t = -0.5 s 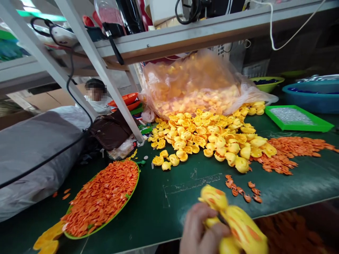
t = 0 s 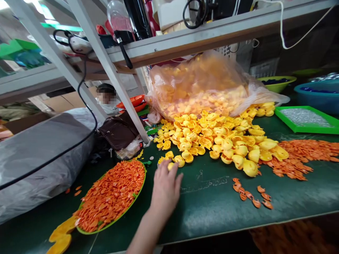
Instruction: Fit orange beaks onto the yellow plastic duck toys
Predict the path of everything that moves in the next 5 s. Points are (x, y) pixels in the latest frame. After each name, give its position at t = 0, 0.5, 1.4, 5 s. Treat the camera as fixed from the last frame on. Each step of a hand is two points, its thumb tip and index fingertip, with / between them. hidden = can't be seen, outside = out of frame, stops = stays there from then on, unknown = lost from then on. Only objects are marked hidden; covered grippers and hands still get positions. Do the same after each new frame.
yellow plastic duck toy: (176, 163) (185, 185) (196, 196) (195, 195)
yellow plastic duck toy: (165, 159) (171, 175) (171, 181) (171, 181)
left hand: (181, 177)/(181, 167) (182, 196)/(181, 185) (197, 212)/(196, 194) (201, 211)/(195, 197)

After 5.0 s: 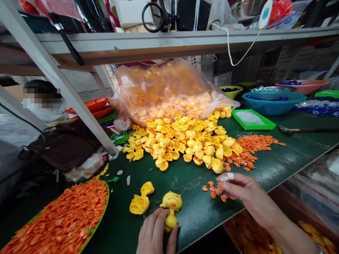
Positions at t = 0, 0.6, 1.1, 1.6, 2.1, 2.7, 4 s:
yellow plastic duck toy: (171, 208) (173, 214) (174, 215) (174, 217) (177, 216) (134, 240) (127, 234)
yellow plastic duck toy: (141, 200) (141, 200) (141, 200) (141, 200) (141, 200) (142, 203) (174, 219)
small orange beak: (220, 186) (188, 208) (184, 208) hidden hidden hidden hidden
left hand: (176, 227)/(170, 212) (173, 237)/(170, 219) (172, 237)/(172, 212) (174, 237)/(172, 212) (178, 230)/(174, 204) outside/(124, 234) (177, 235)/(166, 210)
right hand: (221, 182)/(217, 181) (187, 204)/(188, 210) (185, 206)/(183, 212) (191, 210)/(187, 213) (185, 213)/(191, 223) (155, 195)/(151, 203) (200, 193)/(199, 198)

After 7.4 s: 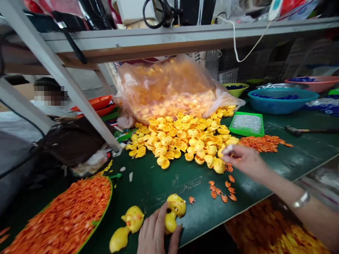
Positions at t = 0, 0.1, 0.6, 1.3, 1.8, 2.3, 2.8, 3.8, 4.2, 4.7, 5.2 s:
yellow plastic duck toy: hidden (170, 213) (167, 219) (172, 218) (173, 221) (173, 221) (174, 219) (174, 221) (173, 221) (174, 221) (171, 214)
small orange beak: (192, 200) (192, 200) (195, 204) hidden hidden (177, 212) hidden hidden hidden hidden hidden
right hand: (224, 156)/(223, 154) (211, 182)/(208, 180) (196, 203)/(190, 204) (180, 211)/(180, 223) (184, 212)/(180, 224) (184, 213)/(181, 223) (191, 214)/(184, 219) (195, 223)/(187, 229) (192, 215)/(182, 215) (194, 215)/(187, 215) (186, 210)/(185, 220)

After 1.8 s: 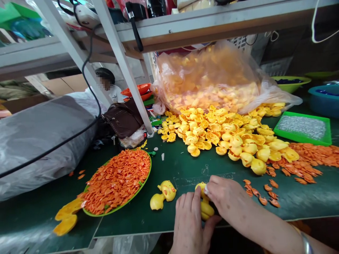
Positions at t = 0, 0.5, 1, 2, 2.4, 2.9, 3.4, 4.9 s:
left hand: (213, 216)/(201, 188) (214, 216)/(201, 188) (214, 216)/(201, 187) (214, 216)/(202, 188) (215, 217)/(202, 189) (215, 218)/(201, 188) (208, 212)/(207, 193) (208, 215)/(192, 183)
right hand: (216, 195)/(212, 203) (215, 195)/(212, 202) (222, 198)/(215, 201) (225, 208)/(217, 209) (224, 199)/(213, 196) (226, 200)/(217, 198) (217, 194)/(216, 201) (220, 208)/(223, 216)

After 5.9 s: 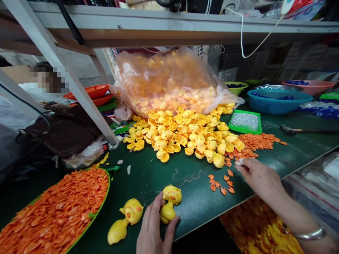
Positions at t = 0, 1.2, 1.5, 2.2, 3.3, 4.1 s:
yellow plastic duck toy: (170, 202) (177, 205) (179, 207) (179, 209) (180, 211) (177, 209)
left hand: (173, 214)/(163, 193) (179, 218)/(172, 196) (180, 216)/(175, 195) (182, 218)/(175, 197) (182, 223)/(176, 200) (180, 219)/(175, 199)
right hand: (238, 166)/(239, 168) (190, 200)/(187, 196) (189, 200)/(188, 196) (188, 204)/(188, 204) (187, 205)/(193, 213) (183, 204)/(192, 210)

